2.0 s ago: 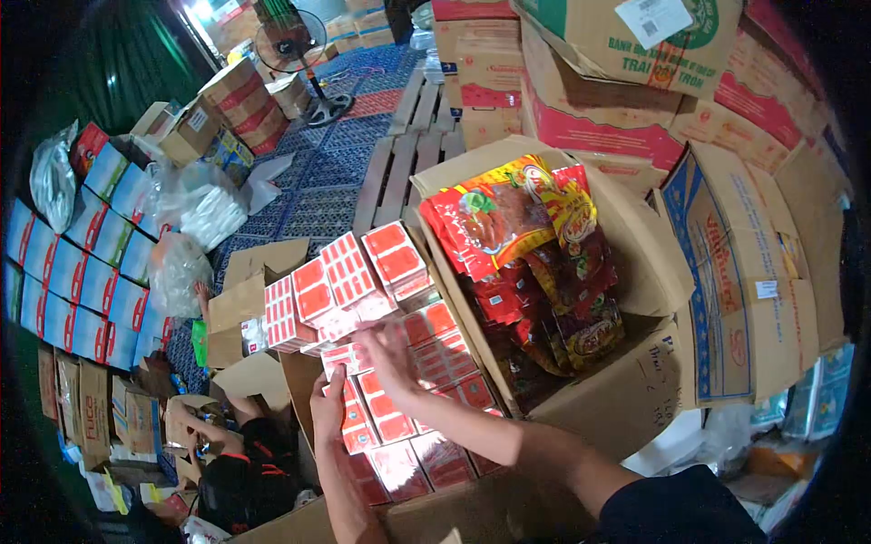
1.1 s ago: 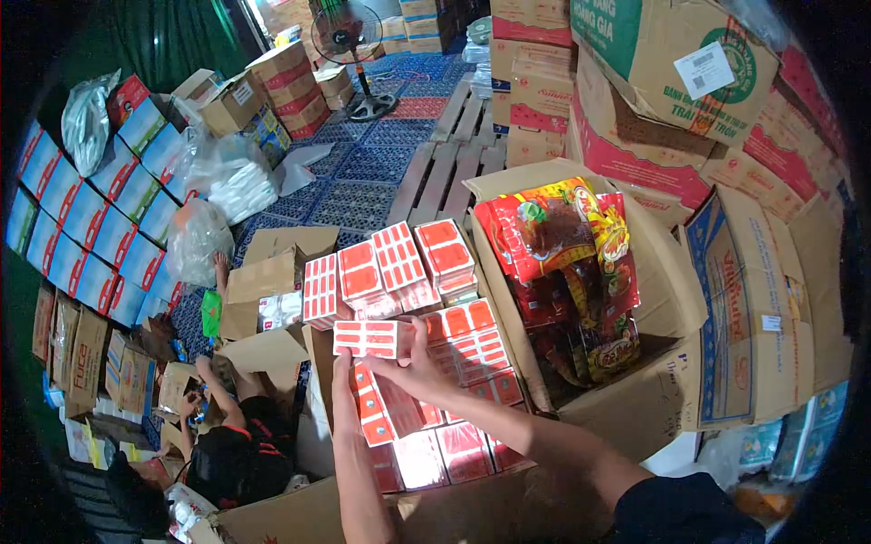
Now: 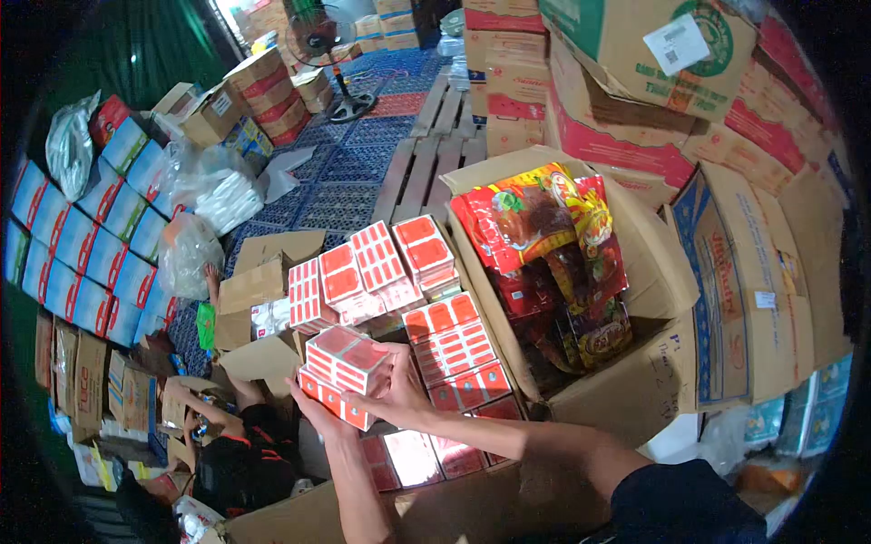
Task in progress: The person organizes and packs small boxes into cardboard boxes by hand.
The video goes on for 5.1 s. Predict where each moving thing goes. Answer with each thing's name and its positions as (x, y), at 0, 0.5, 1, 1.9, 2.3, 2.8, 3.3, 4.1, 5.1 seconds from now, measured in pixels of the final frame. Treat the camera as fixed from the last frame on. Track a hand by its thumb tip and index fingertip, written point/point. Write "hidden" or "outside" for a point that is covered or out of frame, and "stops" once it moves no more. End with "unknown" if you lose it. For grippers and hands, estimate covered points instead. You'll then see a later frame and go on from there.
red and white shrink-wrapped box pack: (348, 358) (385, 271) (544, 188) (534, 201) (504, 252) (556, 340) stops
red and white shrink-wrapped box pack: (335, 398) (354, 311) (497, 208) (455, 240) (445, 242) (442, 240) (489, 213) (568, 197) (552, 310)
left hand: (289, 377)/(313, 352) (326, 350)/(338, 339) (393, 348)/(383, 338) (416, 359)/(389, 345) (412, 357)/(385, 341) (414, 355)/(391, 342) (408, 355)/(392, 341) (410, 356)/(393, 340) (418, 361)/(392, 343)
right hand: (351, 395)/(380, 348) (401, 296)/(397, 284) (550, 216)/(529, 195) (525, 219)/(563, 206) (511, 222)/(549, 199) (444, 274)/(460, 230) (544, 219)/(526, 201) (576, 220)/(533, 212) (472, 236)/(458, 225)

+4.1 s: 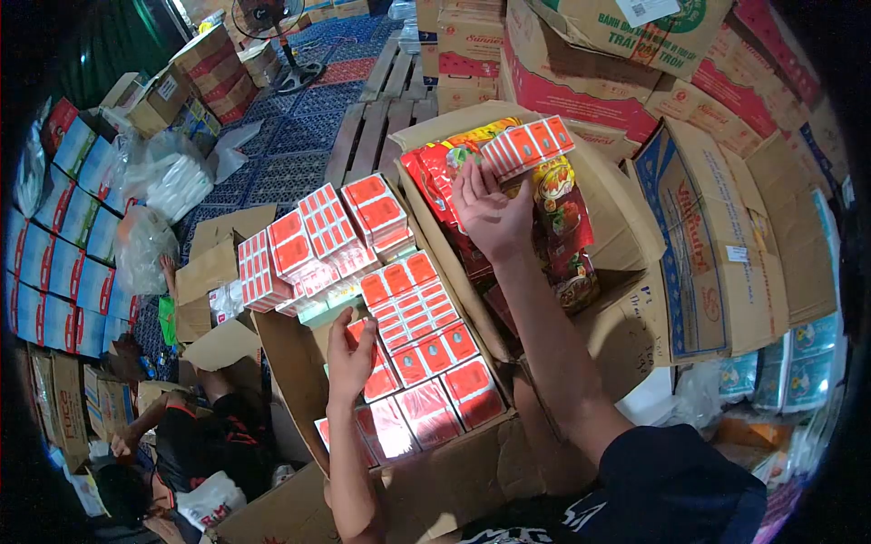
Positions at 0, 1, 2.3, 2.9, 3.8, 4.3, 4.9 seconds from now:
red and white shrink-wrapped box pack: (527, 146) (515, 262) hidden hidden hidden hidden hidden
red and white shrink-wrapped box pack: (376, 364) (374, 363) (351, 218) (491, 167) hidden hidden hidden
red and white shrink-wrapped box pack: (415, 314) (415, 314) (415, 314) (415, 314) (415, 314) (420, 313) (342, 318)
red and white shrink-wrapped box pack: (434, 354) (434, 354) (434, 354) (434, 354) (434, 354) (432, 354) (374, 361)
left hand: (369, 324)/(351, 309) (378, 327)/(349, 312) (353, 326)/(340, 314) (410, 333)/(372, 315) (410, 325)/(371, 314) (413, 333)/(363, 314) (318, 340)/(318, 331)
right hand: (536, 169)/(489, 162) (425, 188)/(409, 179) (418, 188)/(357, 214) (494, 174)/(450, 152) (408, 211)/(382, 211) (401, 211)/(387, 214) (345, 276)/(357, 258)

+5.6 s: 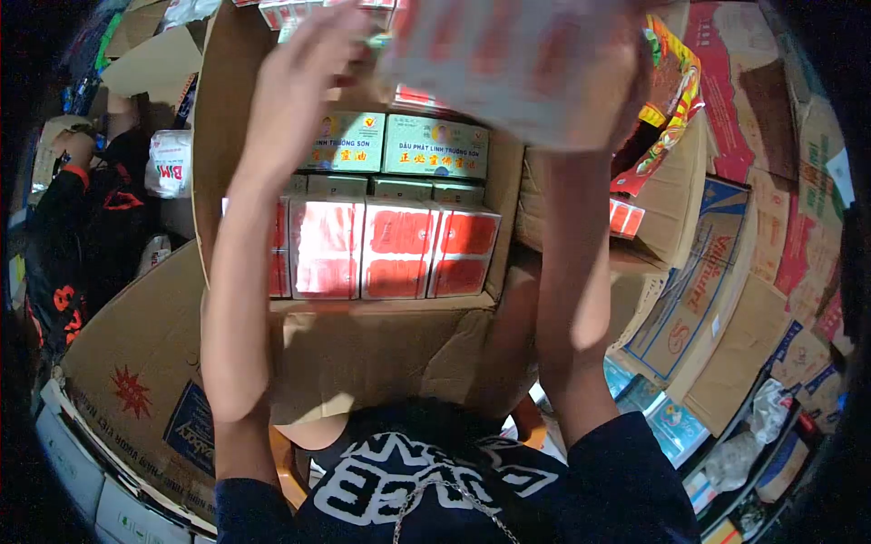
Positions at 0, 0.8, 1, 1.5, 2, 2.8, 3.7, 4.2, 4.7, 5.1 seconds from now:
red and white shrink-wrapped box pack: (497, 34) (597, 147) (614, 174) stops
red and white shrink-wrapped box pack: (483, 88) (572, 240) (431, 210) (426, 229) (684, 102) (650, 184) stops
left hand: (313, 16)/outside (416, 117)/(406, 56) (406, 110)/(404, 55) (390, 122)/(386, 91) (421, 108)/(409, 89) (383, 262)/(380, 200) (379, 250)/(384, 201) (388, 266)/(382, 222) (350, 350)/(336, 327) (382, 368)/(367, 336)
right hand: (627, 28)/(582, 3) (684, 43)/outside (635, 15)/outside (405, 221)/(382, 148) (698, 80)/(662, 21) (725, 94)/(707, 42) (669, 32)/outside unknown

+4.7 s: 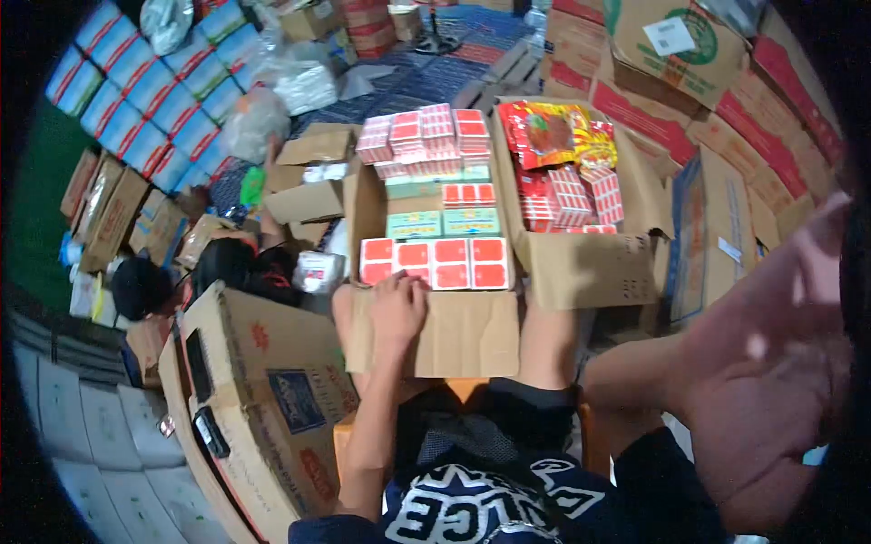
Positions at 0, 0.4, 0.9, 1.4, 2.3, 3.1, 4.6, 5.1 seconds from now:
left hand: (419, 282)/(413, 276) (437, 301)/(431, 290) (448, 356)/(442, 323) (398, 335)/(385, 310) (364, 323)/(358, 310) (367, 322)/(358, 312) (371, 325)/(363, 308) (393, 315)/(388, 299)

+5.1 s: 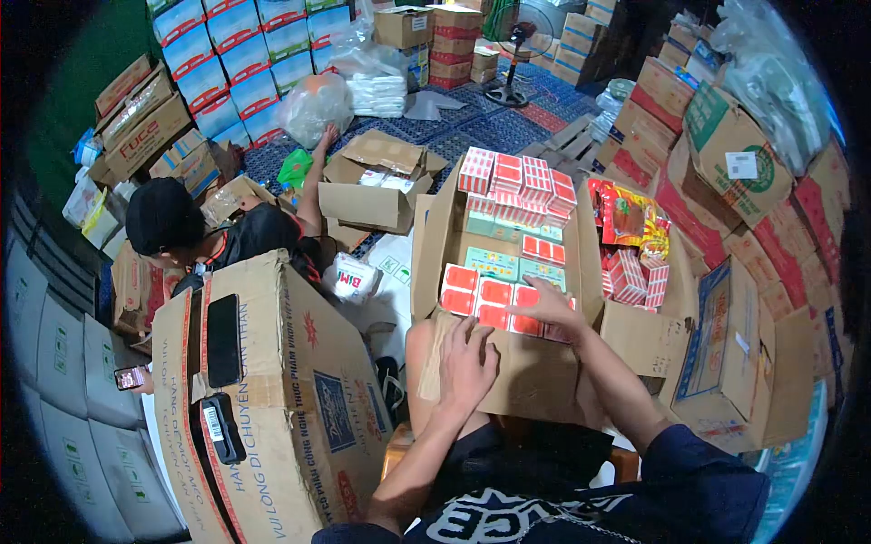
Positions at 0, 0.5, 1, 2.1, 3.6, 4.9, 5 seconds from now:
pair of red and white box packs: (510, 306) (510, 306) (510, 306) (512, 301) (592, 316) (654, 283) (651, 281)
right hand: (511, 311)/(531, 278) (515, 333)/(521, 283) (509, 332)/(501, 295) (513, 327)/(502, 291) (585, 327)/(613, 313) (679, 284)/(654, 268) (676, 272)/(651, 258)

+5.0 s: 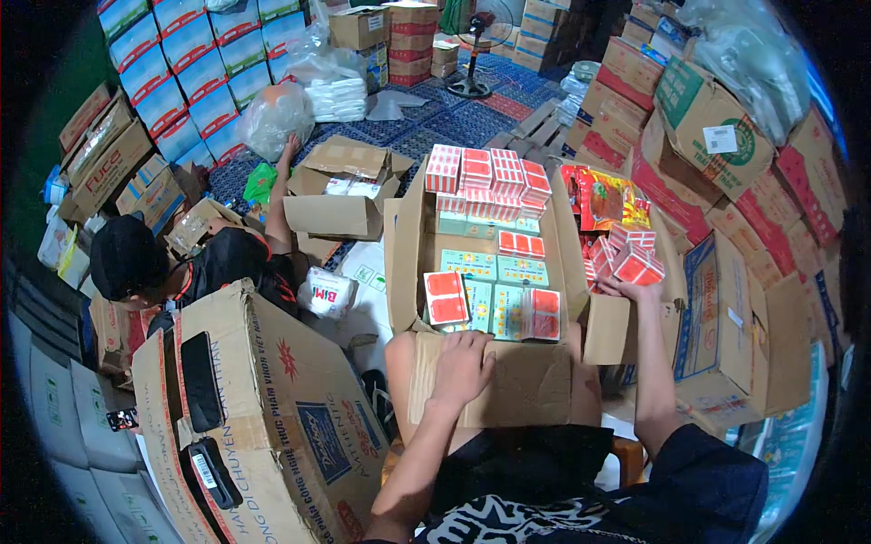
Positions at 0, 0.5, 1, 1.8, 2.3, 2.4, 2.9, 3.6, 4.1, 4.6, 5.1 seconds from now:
red and white shrink-wrapped box pack: (446, 298) (446, 298) (446, 298) (446, 298) (446, 298) (446, 298) (446, 298) (445, 280) (445, 283) (451, 285) (453, 293)
right hand: (662, 256)/(634, 243) (663, 262)/(634, 248) (662, 264)/(631, 257) (648, 252)/(623, 252) (659, 263)/(637, 259) (660, 266)/(637, 261) (600, 268)/(599, 257) (525, 304)/(547, 278) (525, 310)/(535, 284) (529, 300)/(543, 280) (518, 302)/(537, 286)

